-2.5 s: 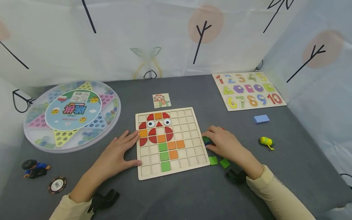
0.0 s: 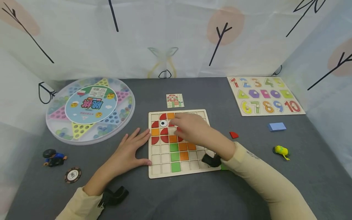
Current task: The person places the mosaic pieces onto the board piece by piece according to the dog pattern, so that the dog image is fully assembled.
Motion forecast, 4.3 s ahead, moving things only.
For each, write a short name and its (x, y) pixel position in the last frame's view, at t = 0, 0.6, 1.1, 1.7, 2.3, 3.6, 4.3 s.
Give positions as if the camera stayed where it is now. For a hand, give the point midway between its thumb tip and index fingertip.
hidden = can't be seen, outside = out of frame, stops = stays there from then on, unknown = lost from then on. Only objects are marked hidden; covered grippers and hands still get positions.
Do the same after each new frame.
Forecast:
orange square tile: (156, 132) (156, 132) (155, 132) (154, 132) (185, 139) (193, 155) (193, 155)
green square tile: (224, 167) hidden hidden hidden hidden (224, 164) (172, 131)
right hand: (171, 131) (155, 132) (156, 133) (153, 134) (186, 141) (224, 164) (170, 133)

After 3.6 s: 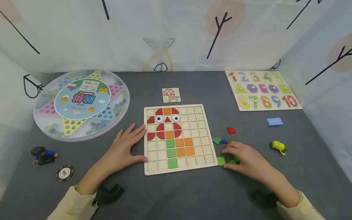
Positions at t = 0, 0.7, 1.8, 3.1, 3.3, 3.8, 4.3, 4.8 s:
dark green quarter-circle tile: (217, 141) hidden hidden (216, 136) (206, 139) (197, 141) stops
green square tile: (221, 161) (168, 128) (151, 128) stops
right hand: (221, 161) (166, 130) (164, 124) (209, 138) (202, 140) (193, 144) (203, 137) (234, 146)

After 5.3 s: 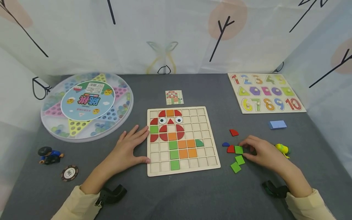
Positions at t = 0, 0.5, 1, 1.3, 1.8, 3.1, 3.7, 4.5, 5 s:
green square tile: (239, 150) (204, 151) stops
green square tile: (236, 167) (236, 167) (236, 167) (236, 167) (226, 165) (203, 162) stops
red quarter-circle tile: (234, 133) (234, 133) (234, 133) (234, 133) (234, 133) (234, 133) (228, 129) (186, 119) (186, 120)
right hand: (239, 151) (206, 152) (209, 156) (230, 170) (223, 168) (232, 135) (221, 130) (181, 121) (193, 121)

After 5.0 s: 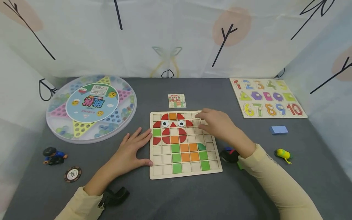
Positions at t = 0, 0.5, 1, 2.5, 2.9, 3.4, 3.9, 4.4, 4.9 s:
green square tile: (241, 166) (241, 166) (242, 166) (204, 134) (191, 130) stops
red quarter-circle tile: (232, 152) (232, 152) (232, 152) (232, 152) (232, 152) (232, 152) (233, 152) (229, 148) (193, 138)
right hand: (195, 124) (234, 150) (239, 169) (201, 137) (188, 132) (201, 132) (231, 158) (227, 152) (192, 140)

